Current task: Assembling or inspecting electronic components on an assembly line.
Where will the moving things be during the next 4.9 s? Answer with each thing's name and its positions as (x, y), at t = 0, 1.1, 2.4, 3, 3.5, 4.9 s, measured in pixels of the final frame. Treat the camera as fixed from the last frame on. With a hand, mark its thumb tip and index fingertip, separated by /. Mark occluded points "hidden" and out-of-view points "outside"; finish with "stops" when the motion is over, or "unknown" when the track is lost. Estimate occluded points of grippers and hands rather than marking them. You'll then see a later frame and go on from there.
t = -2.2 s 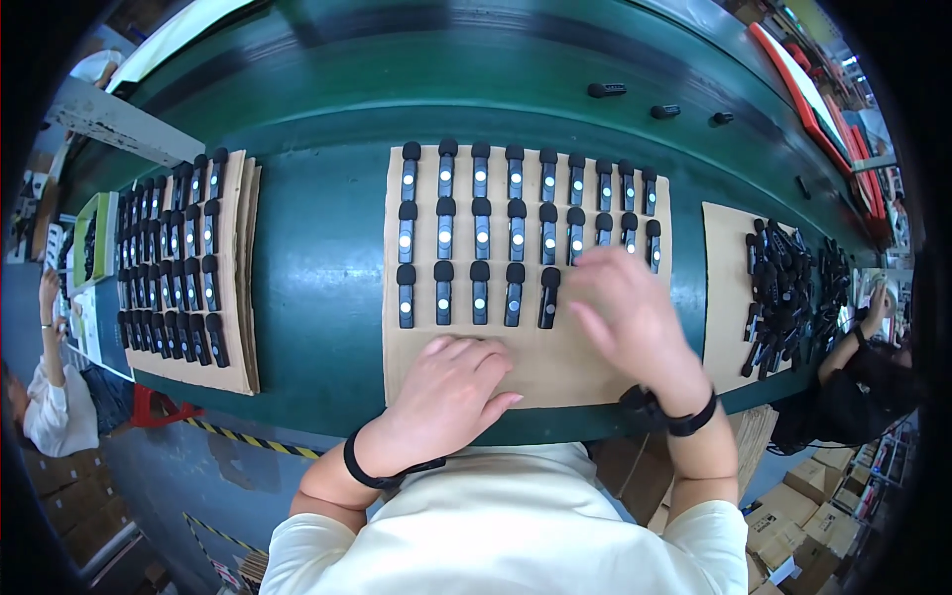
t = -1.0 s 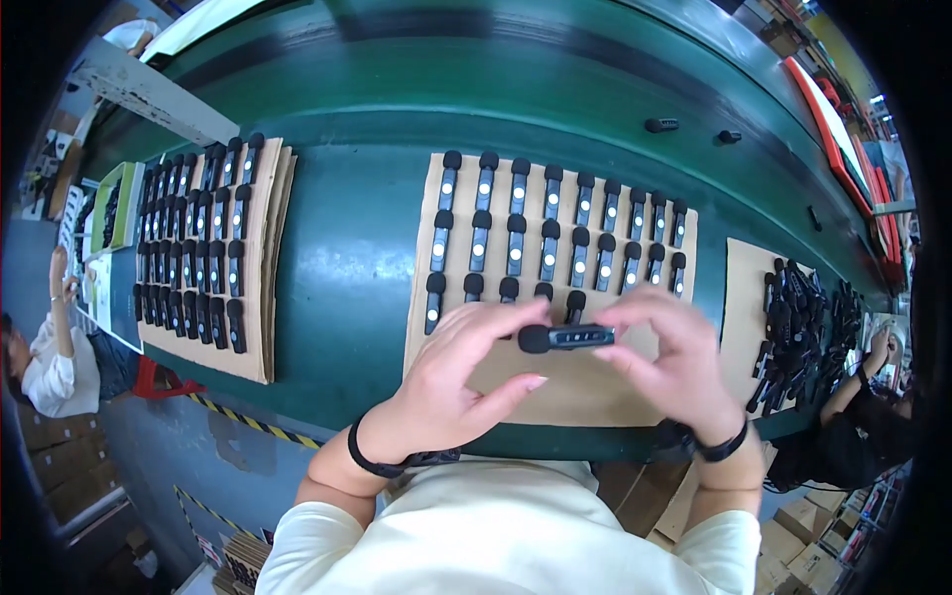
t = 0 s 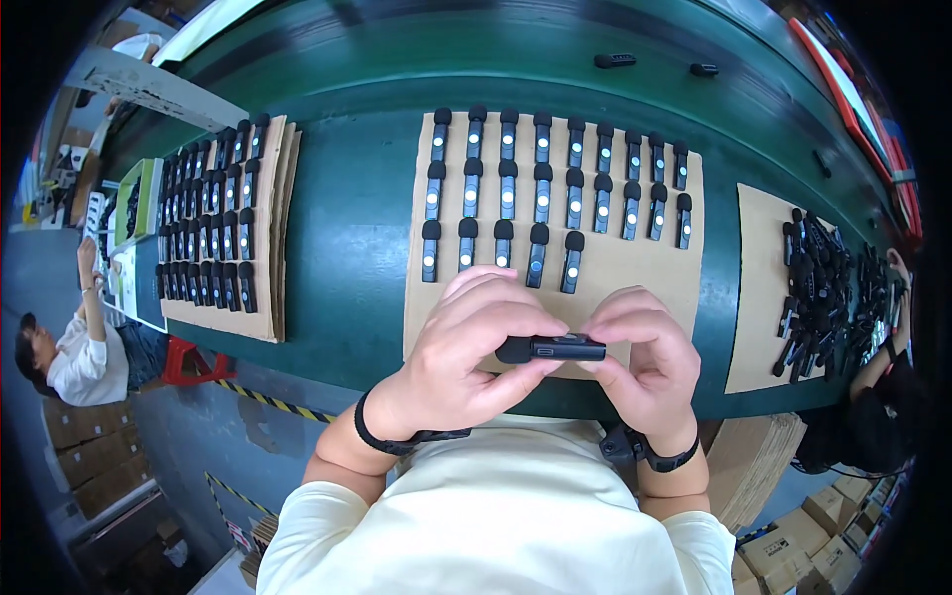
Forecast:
black clip-on microphone: (552, 348) (600, 264) stops
black clip-on microphone: (614, 61) (614, 61) (504, 47) (568, 240) (570, 422) (634, 280)
black clip-on microphone: (704, 68) (704, 68) (626, 39) (736, 279) outside (666, 307)
left hand: (549, 367)/(556, 329) (534, 377)/(539, 344) (486, 57)/(477, 48) (525, 252)/(532, 212) (540, 423)/(554, 402) (529, 342)/(533, 307)
right hand: (580, 359)/(593, 330) (605, 307)/(606, 293) (647, 54)/(631, 38) (685, 300)/(673, 246) (587, 430)/(607, 401) (639, 317)/(644, 289)

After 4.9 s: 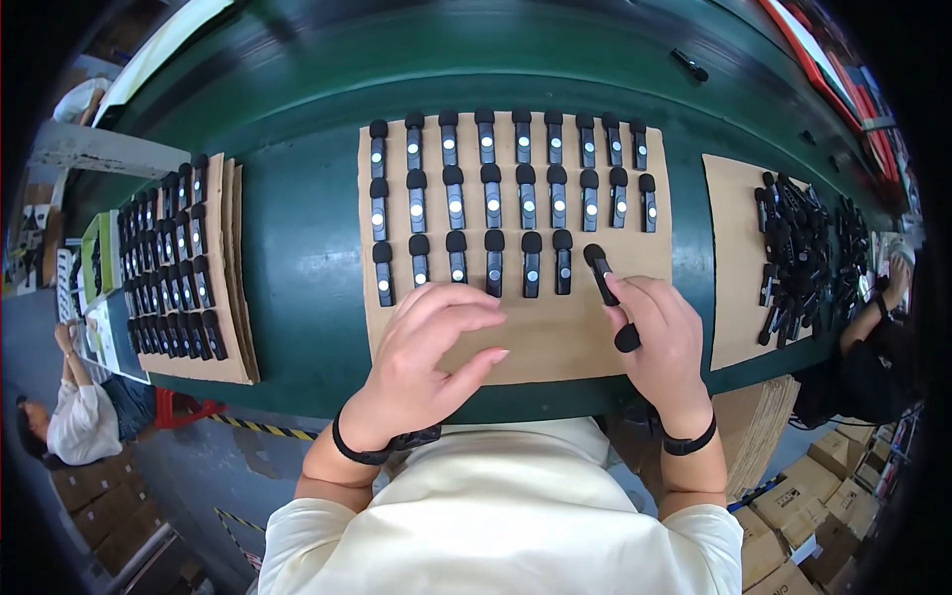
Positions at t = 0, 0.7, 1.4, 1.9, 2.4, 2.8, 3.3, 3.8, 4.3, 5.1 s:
black clip-on microphone: (628, 336) (615, 325) (546, 358) (544, 361) (541, 361) (537, 360) (543, 348) (561, 329) (618, 281) (644, 204)
left hand: (497, 355)/(495, 321) (489, 354)/(494, 324) (518, 380)/(511, 338) (524, 375)/(526, 342) (519, 372)/(525, 344) (534, 373)/(532, 335) (535, 365)/(535, 334) (534, 352)/(535, 319) (432, 312)/(426, 292) (331, 73)/(330, 65)
right hand: (611, 310)/(612, 283) (604, 308)/(603, 282) (554, 371)/(557, 338) (549, 374)/(560, 337) (546, 370)/(559, 341) (544, 370)/(556, 343) (557, 367)/(579, 331) (570, 347)/(583, 326) (625, 317)/(629, 308) (721, 214)/(722, 188)

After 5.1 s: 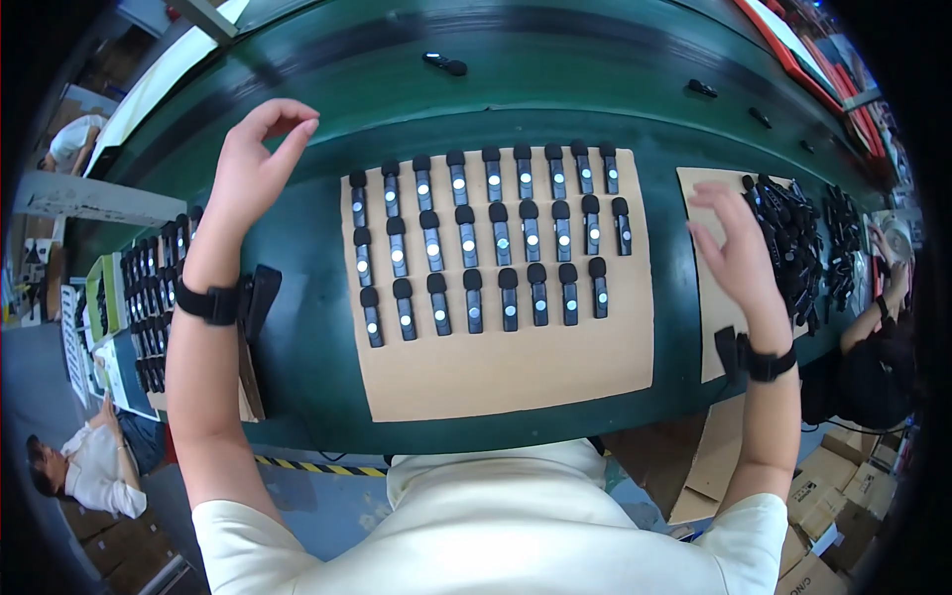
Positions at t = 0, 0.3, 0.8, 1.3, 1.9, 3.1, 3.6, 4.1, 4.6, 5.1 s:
black clip-on microphone: (445, 62) (445, 62) (399, 67) (302, 180) (455, 414) (469, 398) (431, 395) (453, 378) (488, 382) (494, 390)
black clip-on microphone: (702, 88) (702, 88) (691, 86) (669, 244) (549, 401) (538, 385) (646, 298) (632, 290) stops
left hand: (309, 127)/(308, 118) (353, 84)/(351, 71) (400, 75)/(405, 54) (322, 194)/(328, 162) (515, 415)/(512, 385) (502, 389)/(517, 358) (471, 409)/(447, 364) (474, 405)/(458, 367) (486, 397)/(481, 368) (492, 405)/(485, 373)
right hand: (700, 227)/(698, 201) (713, 128)/(710, 110) (695, 95)/(694, 81) (659, 257)/(668, 230) (532, 411)/(542, 381) (534, 401)/(532, 372) (648, 319)/(657, 295) (633, 315)/(645, 292) (575, 368)/(579, 327) (518, 404)/(526, 370)

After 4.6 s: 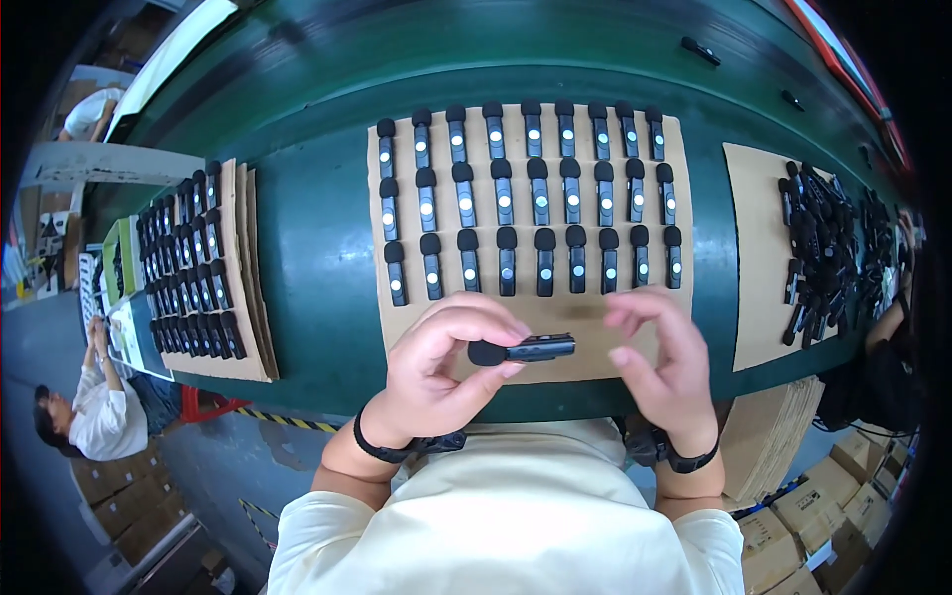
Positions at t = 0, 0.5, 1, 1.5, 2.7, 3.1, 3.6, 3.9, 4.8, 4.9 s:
black clip-on microphone: (521, 350) (526, 359) (524, 362) (518, 371) (406, 339) (408, 334) (399, 331) stops
black clip-on microphone: (701, 52) (701, 52) (701, 52) (701, 52) (701, 52) (701, 52) (701, 52) (701, 52) (462, 20) (459, 79)
black clip-on microphone: (793, 101) (793, 101) (793, 101) (793, 101) (793, 101) (793, 101) (793, 101) (793, 101) (722, 35) (740, 96)
left hand: (516, 366)/(514, 334) (522, 375)/(517, 340) (529, 377)/(525, 338) (519, 387)/(516, 355) (419, 342)/(399, 338) (428, 338)/(404, 334) (347, 169)/(306, 160) (407, 32)/(392, 17) (454, 41)/(450, 23) (462, 106)/(455, 73)
right hand: (611, 342)/(620, 298) (550, 376)/(562, 339) (554, 375)/(563, 344) (549, 384)/(549, 351) (549, 354)/(535, 328) (556, 352)/(545, 328) (728, 213)/(725, 188) (731, 91)/(724, 72) (733, 94)/(727, 67) (737, 172)/(727, 136)

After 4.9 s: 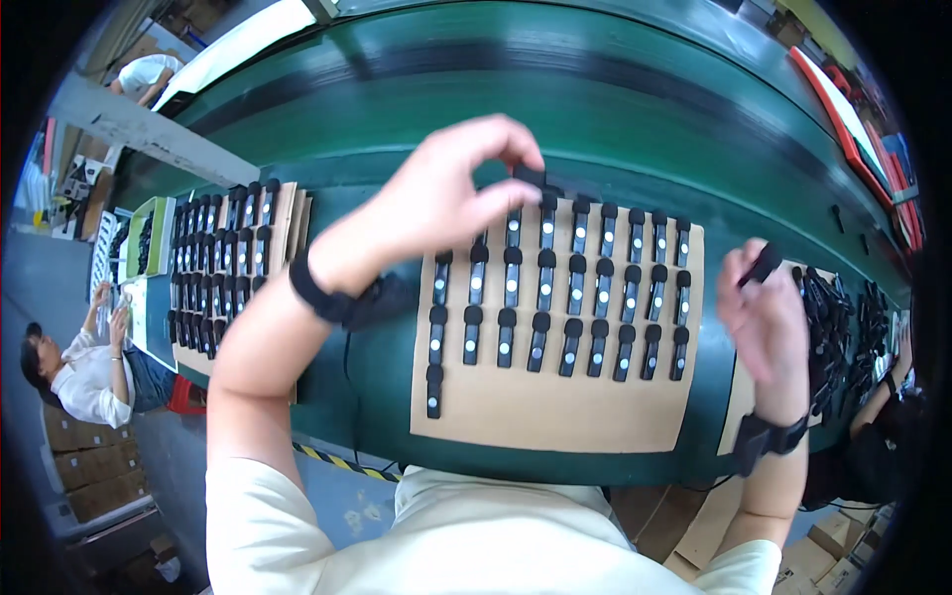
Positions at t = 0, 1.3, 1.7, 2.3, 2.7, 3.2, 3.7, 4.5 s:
black clip-on microphone: (538, 181) (522, 464) (513, 458) (467, 400) (468, 399) (465, 384) stops
black clip-on microphone: (760, 266) (598, 488) (559, 493) (473, 454) (466, 451) (474, 445) (495, 464) (513, 461)
left hand: (529, 200)/(530, 168) (522, 462)/(524, 437) (513, 451)/(519, 427) (432, 422)/(426, 401) (434, 416)/(428, 396) (474, 458)/(470, 434) (489, 470)/(481, 441) (503, 463)/(503, 440)
right hand: (746, 289)/(743, 254) (545, 466)/(555, 440) (529, 460)/(523, 436) (494, 425)/(476, 405) (483, 429)/(474, 409) (495, 436)/(483, 409) (511, 463)/(509, 443) (523, 457)/(527, 439)

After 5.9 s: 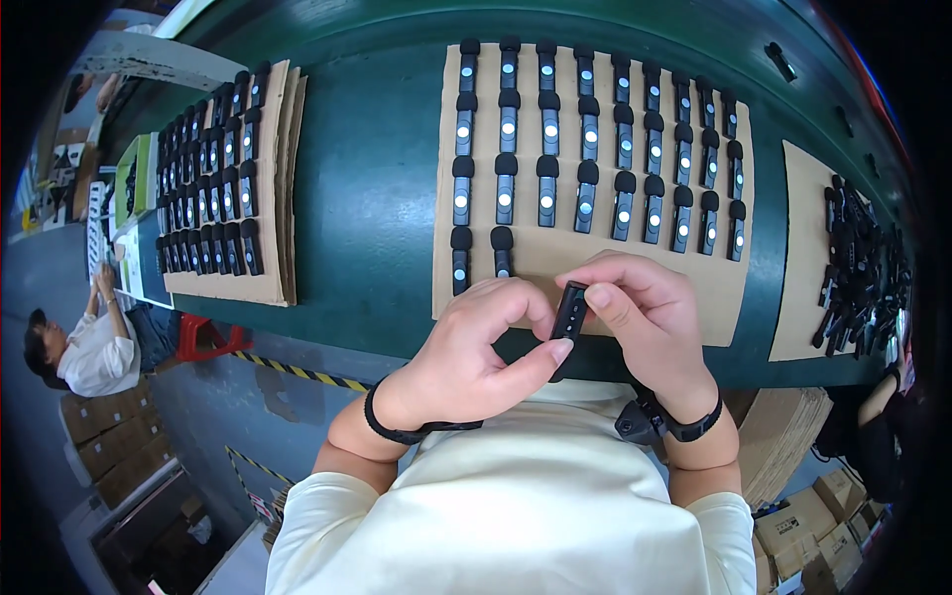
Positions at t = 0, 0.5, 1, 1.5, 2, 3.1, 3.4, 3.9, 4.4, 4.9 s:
black clip-on microphone: (567, 324) (574, 323) (550, 286) (577, 249) (584, 246) (578, 263) (571, 287) hidden hidden hidden
left hand: (551, 346)/(545, 331) (554, 346)/(546, 329) (534, 284)/(525, 245) (552, 243)/(561, 191) (575, 226)/(574, 178) (565, 291)/(576, 246) (565, 322)/(578, 281) unknown
right hand: (587, 292)/(561, 280) (578, 311)/(569, 274) (611, 302)/(603, 266) (655, 313)/(628, 256) (651, 312)/(639, 265) (636, 289)/(638, 262) (631, 293)/(632, 262) (668, 243)/(648, 235) (705, 221)/(689, 221) (688, 242)/(676, 238)

